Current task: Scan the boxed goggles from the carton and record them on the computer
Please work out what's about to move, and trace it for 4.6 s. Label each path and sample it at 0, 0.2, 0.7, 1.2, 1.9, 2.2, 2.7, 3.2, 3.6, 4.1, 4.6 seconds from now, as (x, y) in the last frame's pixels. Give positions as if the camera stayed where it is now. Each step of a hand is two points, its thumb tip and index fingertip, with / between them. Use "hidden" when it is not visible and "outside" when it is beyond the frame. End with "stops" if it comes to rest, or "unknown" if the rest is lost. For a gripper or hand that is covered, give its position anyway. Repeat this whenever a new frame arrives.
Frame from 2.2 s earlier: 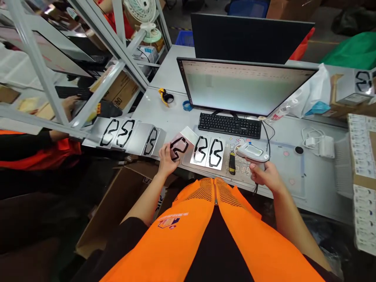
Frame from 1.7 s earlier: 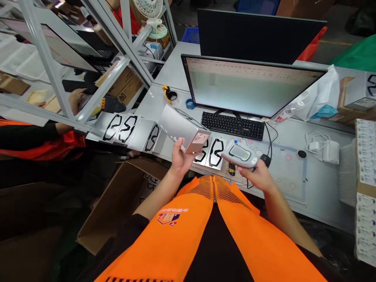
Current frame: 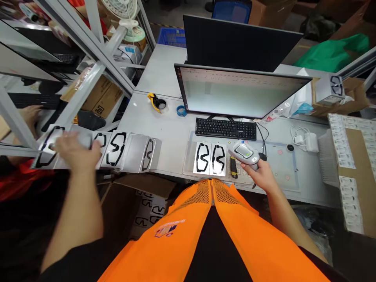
gray handheld barcode scanner: (245, 154) (249, 151) (259, 157) (249, 171) (246, 167) (244, 165) (243, 163) (257, 159) (262, 168) (246, 169) (246, 161)
silver goggles box: (201, 157) (201, 157) (199, 153) (190, 153) (176, 151) (90, 137) (79, 143) (77, 149) stops
silver goggles box: (219, 160) (219, 160) (219, 160) (219, 160) (219, 160) (219, 160) (219, 160) (220, 157) (212, 150) (200, 149) (197, 149)
left hand: (105, 142)/(82, 132) (202, 160)/(193, 146) (206, 159)/(193, 149) (184, 146)/(188, 151) (179, 154)/(161, 143) (116, 145)/(80, 133) (105, 144)/(82, 141) (231, 164)/(213, 148) (209, 148)/(202, 147) (196, 150)/(196, 148) (195, 149)/(187, 147)
right hand: (240, 164)/(241, 161) (245, 161)/(246, 161) (254, 166)/(255, 166) (248, 180)/(244, 176) (245, 176)/(242, 171) (242, 173)/(240, 169) (242, 174)/(240, 168) (253, 169)/(253, 168) (258, 178)/(254, 173) (246, 180)/(242, 173) (244, 171)/(241, 165)

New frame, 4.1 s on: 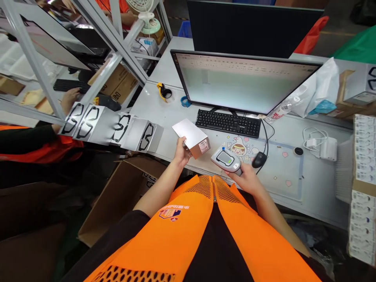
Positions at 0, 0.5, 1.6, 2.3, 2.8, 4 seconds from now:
gray handheld barcode scanner: (227, 161) (231, 153) (231, 151) (226, 157) (226, 157) hidden
silver goggles box: (192, 137) (190, 138) (175, 146) (183, 147) (180, 143) (180, 143)
left hand: (185, 137)/(189, 136) (185, 137)/(181, 135) (172, 148)/(169, 137) (88, 148)/(90, 148) (99, 151)/(101, 152) (75, 133)/(87, 136)
right hand: (226, 172)/(226, 166) (228, 163)/(229, 159) (219, 151)/(229, 145) (176, 145)/(189, 140) (182, 141)/(192, 142) (108, 128)/(129, 117)

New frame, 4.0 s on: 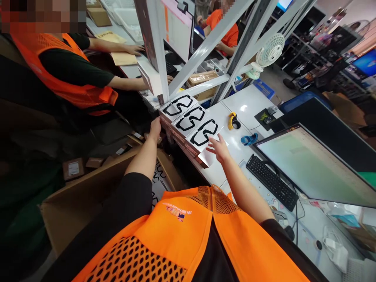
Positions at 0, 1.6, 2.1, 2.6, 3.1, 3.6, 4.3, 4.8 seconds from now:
silver goggles box: (178, 106) (105, 225) (126, 201) (129, 198) (127, 199) (111, 206) (93, 201) (93, 199)
silver goggles box: (191, 119) (122, 208) (129, 188) (128, 189) (125, 190) (112, 189) stops
silver goggles box: (205, 132) (140, 192) (132, 174) (135, 176) stops
right hand: (208, 136)/(218, 133) (128, 202)/(135, 188) unknown

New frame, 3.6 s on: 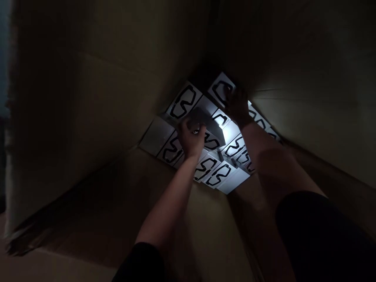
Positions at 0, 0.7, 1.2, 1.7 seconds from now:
silver goggles box: (206, 129) (204, 71) (208, 68) (208, 68)
left hand: (200, 124)/(190, 117) (204, 95)/(204, 73) unknown
right hand: (225, 103)/(226, 86) (233, 144)/(235, 130) unknown

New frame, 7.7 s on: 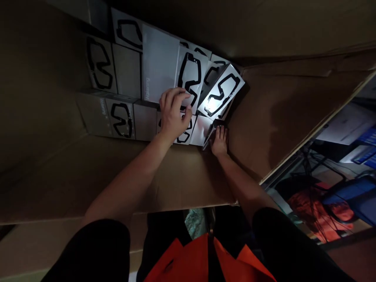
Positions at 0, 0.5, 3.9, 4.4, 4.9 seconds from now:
silver goggles box: (160, 67) (160, 65) (176, 97) (161, 78) (96, 45)
silver goggles box: (222, 93) (222, 93) (213, 102) stops
left hand: (193, 106)/(190, 98) (158, 66)/(139, 53) (158, 82)/(169, 94) (178, 103)/(153, 72) (131, 82)/(83, 48)
right hand: (212, 141)/(217, 127) (214, 79)/(229, 63) (185, 118)/(205, 100) (213, 113)/(236, 92) (141, 72)/(147, 43)

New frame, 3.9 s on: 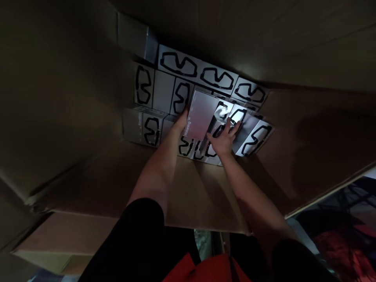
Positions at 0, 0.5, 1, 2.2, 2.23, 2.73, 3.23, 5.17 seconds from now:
silver goggles box: (200, 115) (192, 102) (148, 75) (158, 97) stops
left hand: (187, 102)/(194, 111) (202, 122)/(185, 96) (165, 102)/(136, 77) (166, 139)/(163, 127) (169, 140)/(165, 128) (230, 155)/(228, 137) (195, 138)/(199, 113) unknown
right hand: (207, 134)/(227, 119) (235, 135)/(262, 118) (174, 93)/(183, 71) (220, 150)/(227, 138) (224, 147)/(231, 135) (235, 137)/(244, 129) unknown

